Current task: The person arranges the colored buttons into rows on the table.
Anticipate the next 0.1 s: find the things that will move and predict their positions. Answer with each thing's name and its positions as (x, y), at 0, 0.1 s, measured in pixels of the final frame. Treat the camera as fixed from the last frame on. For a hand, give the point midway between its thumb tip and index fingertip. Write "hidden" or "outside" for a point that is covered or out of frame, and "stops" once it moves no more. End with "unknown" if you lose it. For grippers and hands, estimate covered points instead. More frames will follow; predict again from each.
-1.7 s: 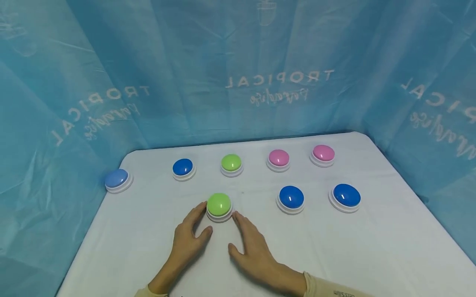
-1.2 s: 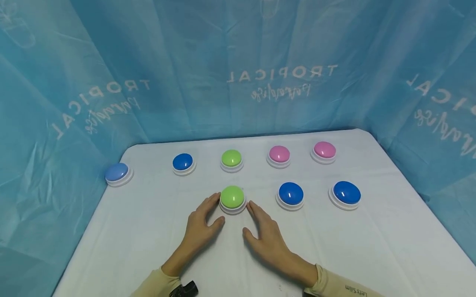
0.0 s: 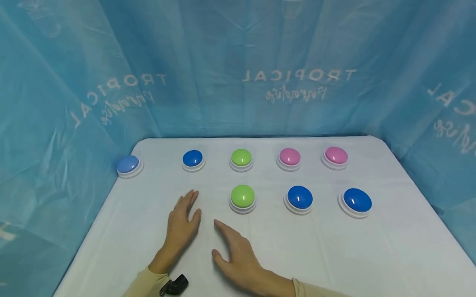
left hand: (197, 201) (184, 201)
right hand: (215, 236) (202, 236)

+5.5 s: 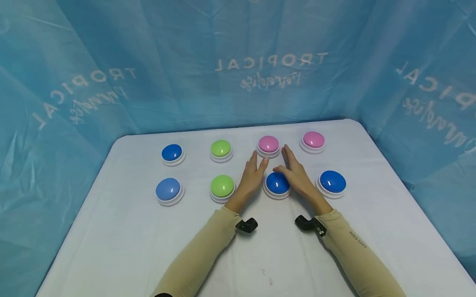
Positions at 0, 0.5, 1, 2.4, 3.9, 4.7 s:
left hand: (262, 155) (262, 152) (266, 182) unknown
right hand: (283, 155) (279, 157) (280, 180) (279, 186) (280, 186) (310, 155)

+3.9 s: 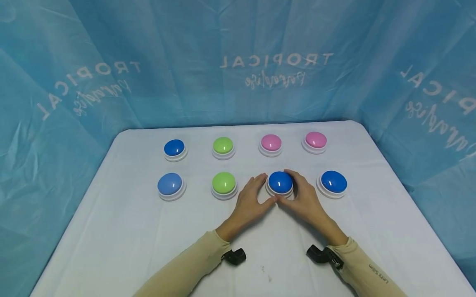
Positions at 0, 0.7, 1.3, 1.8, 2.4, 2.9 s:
left hand: (272, 187) (301, 179) unknown
right hand: (282, 184) (313, 155) (336, 142) (335, 143) (340, 149) unknown

